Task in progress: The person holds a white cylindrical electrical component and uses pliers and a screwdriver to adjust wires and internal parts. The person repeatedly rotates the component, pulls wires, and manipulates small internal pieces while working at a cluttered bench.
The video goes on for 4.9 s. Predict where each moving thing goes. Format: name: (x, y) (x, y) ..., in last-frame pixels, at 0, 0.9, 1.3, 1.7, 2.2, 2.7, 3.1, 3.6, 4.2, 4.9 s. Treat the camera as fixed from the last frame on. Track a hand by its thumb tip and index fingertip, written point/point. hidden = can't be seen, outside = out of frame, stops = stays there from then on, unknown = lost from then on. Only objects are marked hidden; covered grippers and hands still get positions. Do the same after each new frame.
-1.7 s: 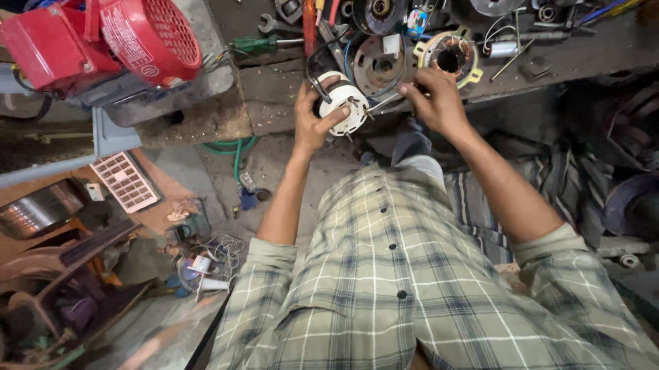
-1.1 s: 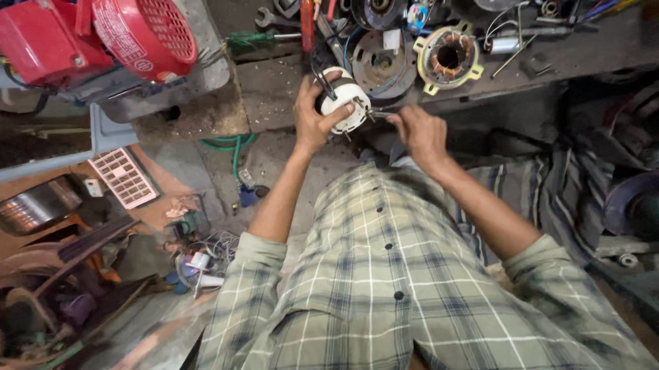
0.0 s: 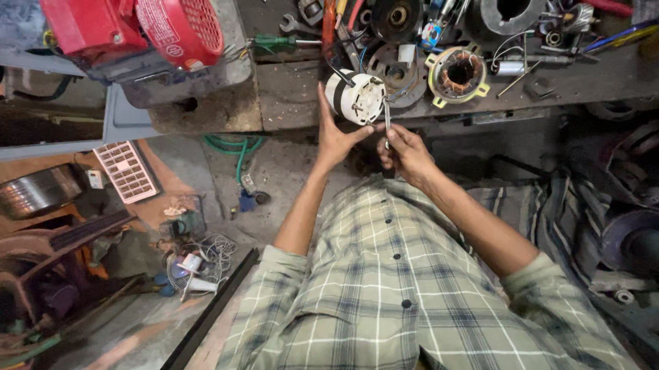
white cylindrical motor with black band: (355, 98) (385, 72) (388, 72) (386, 72) (381, 70) (386, 70) (385, 72) (383, 72) (381, 75) (380, 83)
small silver wrench: (387, 118) (421, 84) (416, 86) (419, 85) (404, 100) (400, 104) (405, 96) (412, 99) stops
left hand: (372, 130)/(317, 85) (392, 95)/(376, 37) (392, 97)/(380, 38) (392, 99)/(379, 38) (385, 96)/(372, 38) (397, 91)/(370, 41) (397, 88)/(366, 41) (397, 91)/(364, 44) (393, 92)/(362, 45) (387, 104)/(371, 49)
right hand: (389, 131)/(379, 132) (440, 94)/(435, 79) (439, 97)/(425, 77) (442, 90)/(437, 75) (411, 106)/(409, 103) (397, 117)/(388, 124) (404, 105)/(407, 118) (407, 109)/(412, 99) (404, 82)/(409, 100) (432, 96)/(443, 89)

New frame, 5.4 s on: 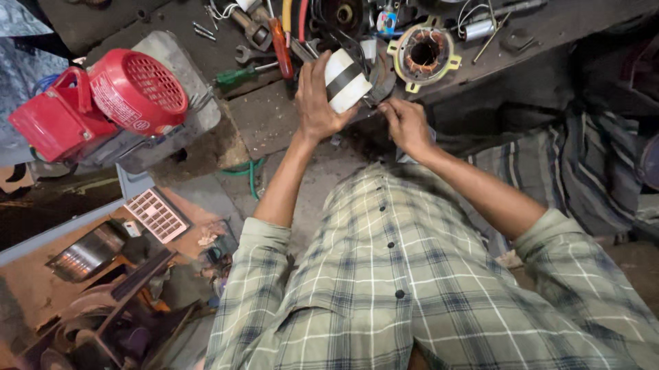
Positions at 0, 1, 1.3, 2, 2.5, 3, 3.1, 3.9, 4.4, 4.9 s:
white cylindrical motor with black band: (345, 81) (338, 74) (341, 68) (348, 66) (347, 72) (346, 74) (345, 73) (324, 89) (322, 102) (325, 106)
small silver wrench: (374, 103) (392, 104) (369, 80) (373, 76) (378, 80) (379, 83) (377, 84) (360, 95) (349, 108) (355, 103)
left hand: (358, 101)/(326, 51) (351, 95)/(317, 46) (353, 90)/(321, 37) (361, 85)/(331, 34) (361, 92)/(331, 41) (359, 95)/(331, 44) (358, 96)/(331, 45) (344, 113)/(302, 64) (347, 116)/(300, 83) (349, 117)/(302, 88)
right hand: (383, 107)/(383, 111) (416, 113)/(405, 104) (400, 86)/(381, 70) (394, 74)/(381, 63) (387, 76)/(395, 63) (388, 75)/(393, 68) (388, 78)/(392, 72) (384, 96)/(370, 87) (367, 112)/(358, 101) (369, 102)/(367, 89)

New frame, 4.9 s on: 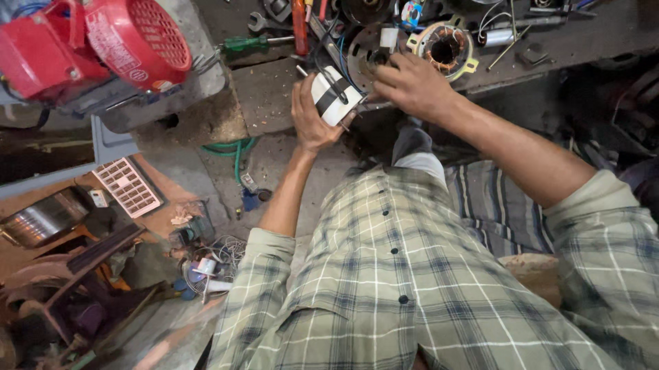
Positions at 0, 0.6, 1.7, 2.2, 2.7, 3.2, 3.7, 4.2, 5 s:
white cylindrical motor with black band: (335, 96) (331, 105) (329, 99) (334, 98) (333, 99) (318, 105) (320, 104) (317, 105) (325, 81)
small silver wrench: (367, 98) (368, 115) (361, 105) (370, 99) (375, 100) (372, 118) (349, 117) (356, 119) (358, 116)
left hand: (357, 111)/(314, 74) (351, 125)/(305, 87) (348, 116)/(303, 81) (355, 117)/(311, 78) (355, 118)/(310, 78) (335, 131)/(294, 88) (336, 130)/(291, 87) (326, 120)/(292, 82) (333, 110)/(284, 65)
right hand: (381, 99)/(381, 85) (374, 114)/(384, 116) (377, 111)/(365, 99) (374, 101)/(386, 82) (379, 98)/(391, 95) (381, 121)/(383, 112) (370, 120)/(363, 109) (364, 119)/(383, 109) (349, 129)/(339, 153)

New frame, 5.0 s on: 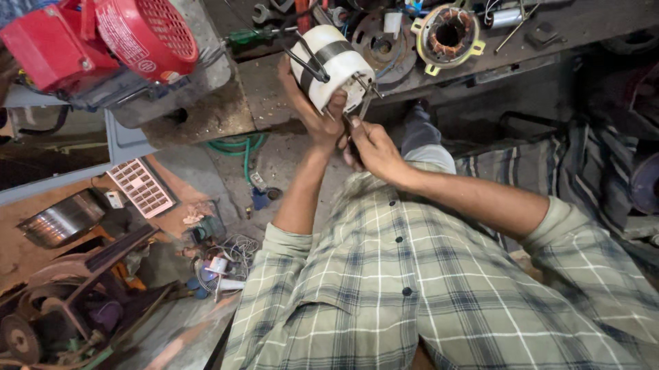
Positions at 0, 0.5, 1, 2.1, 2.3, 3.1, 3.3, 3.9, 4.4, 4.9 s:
white cylindrical motor with black band: (329, 69) (325, 84) (313, 93) (324, 90) (318, 86) (324, 88) (356, 77) (393, 63) (411, 69) (375, 72)
small silver wrench: (364, 106) (371, 118) (383, 110) (382, 107) (376, 106) outside hidden hidden hidden hidden
left hand: (339, 97)/(289, 55) (315, 102)/(289, 78) (302, 106)/(278, 76) (315, 94)/(294, 63) (304, 91)/(288, 61) (270, 100)/(303, 59) (298, 89)/(332, 51) (337, 81)/(376, 37) (356, 77)/(386, 42) (326, 88)/(348, 52)
right hand: (355, 120)/(346, 144) (366, 137)/(359, 154) (404, 112)/(399, 99) (389, 99)/(396, 96) (384, 99)/(386, 98) outside (450, 27)/outside (445, 39)/(436, 18) (458, 42)/(454, 32) outside

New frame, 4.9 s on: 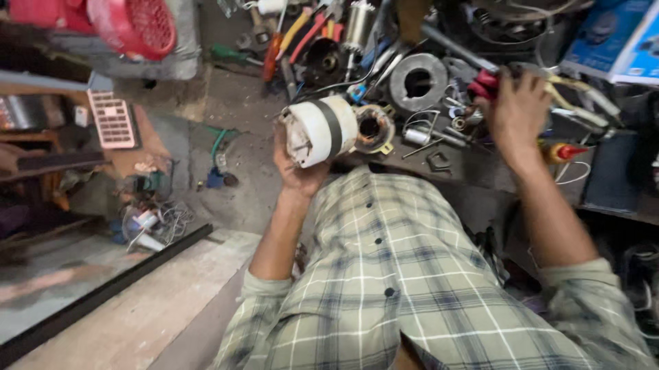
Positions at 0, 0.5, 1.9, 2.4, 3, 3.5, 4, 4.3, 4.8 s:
white cylindrical motor with black band: (319, 131) (329, 107) (333, 97) (365, 130) (358, 166) (347, 146) (357, 134) (344, 137) (350, 143)
red-handled pliers: (480, 83) (481, 83) (428, 130) (490, 87) (490, 87) (482, 81) (491, 75) (537, 70) (469, 110)
left hand: (273, 124)/(306, 105) (295, 98)/(325, 83) (305, 87)/(324, 75) (328, 110)/(359, 100) (333, 140)/(379, 134) (331, 148)/(352, 102) (355, 149)/(341, 91) (335, 149)/(332, 96) (322, 138)/(349, 95)
right hand: (478, 100)/(506, 67) (505, 98)/(507, 69) (419, 141)/(432, 122) (413, 140)/(396, 128) (397, 173)/(389, 167) (478, 96)/(492, 74) (493, 88)/(507, 82) (507, 110)/(527, 83) (451, 154)/(452, 117)

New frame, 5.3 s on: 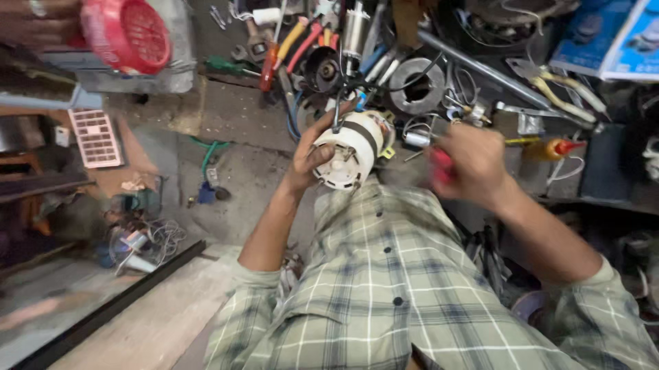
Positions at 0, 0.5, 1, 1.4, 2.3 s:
white cylindrical motor with black band: (348, 150) (348, 153) (353, 151) (361, 159) (360, 186)
red-handled pliers: (443, 161) (410, 158) (403, 166) (484, 69) (483, 87)
left hand: (331, 152)/(351, 103) (334, 153)/(351, 112) (330, 142)/(353, 110) (340, 151)/(367, 115) (340, 161)/(391, 152)
right hand: (416, 164)/(430, 149) (419, 162)/(430, 153) (415, 162)/(424, 160) (448, 113)/(447, 86) (399, 191)/(397, 188)

